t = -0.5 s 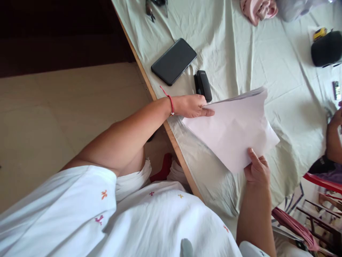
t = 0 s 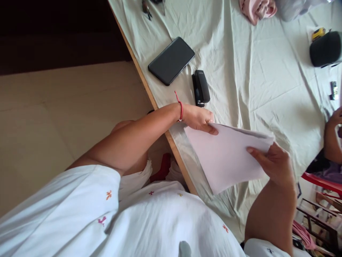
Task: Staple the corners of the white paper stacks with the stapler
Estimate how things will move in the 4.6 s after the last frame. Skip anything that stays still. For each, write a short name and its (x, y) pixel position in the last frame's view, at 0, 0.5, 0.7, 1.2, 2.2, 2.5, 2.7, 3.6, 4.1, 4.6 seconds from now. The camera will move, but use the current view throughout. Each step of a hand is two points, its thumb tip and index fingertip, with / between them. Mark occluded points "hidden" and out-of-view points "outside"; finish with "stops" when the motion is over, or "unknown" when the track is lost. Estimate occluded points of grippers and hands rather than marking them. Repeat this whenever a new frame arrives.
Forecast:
white paper stack: (230, 156) (237, 141) (234, 140) (228, 142) (223, 157) (220, 152) (222, 151) (222, 149) (230, 164) (231, 163)
left hand: (217, 138)/(201, 133) (224, 122)/(212, 123) (229, 125)/(225, 126) (229, 127)/(239, 98) (217, 74)/(213, 85) (206, 75)/(205, 83) (206, 86)/(210, 88) (205, 100)/(208, 98) (232, 126)/(232, 104) (217, 128)/(199, 123)
right hand: (246, 152)/(252, 147) (246, 146)/(248, 146) (243, 148)/(247, 148) (237, 149)/(238, 146) (240, 140)/(239, 140) (236, 132)/(235, 133) (236, 130)/(235, 131) (237, 131)/(236, 132) (248, 141)/(245, 140) (250, 155)/(251, 150)

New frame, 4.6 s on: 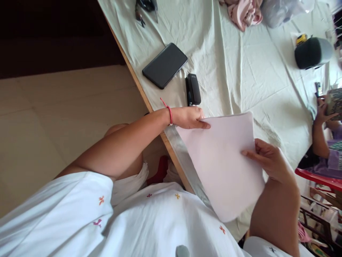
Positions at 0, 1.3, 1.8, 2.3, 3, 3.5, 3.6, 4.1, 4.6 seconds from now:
white paper stack: (226, 161) (239, 149) (245, 133) (228, 126) (233, 126) (233, 126) (235, 124) stops
left hand: (211, 128)/(194, 124) (201, 128)/(204, 126) (205, 121)/(204, 121) (204, 118)/(198, 120) (199, 124)/(191, 121) (195, 123)/(188, 124) (195, 129)/(192, 128) (195, 130)/(193, 133) (194, 127)/(187, 128)

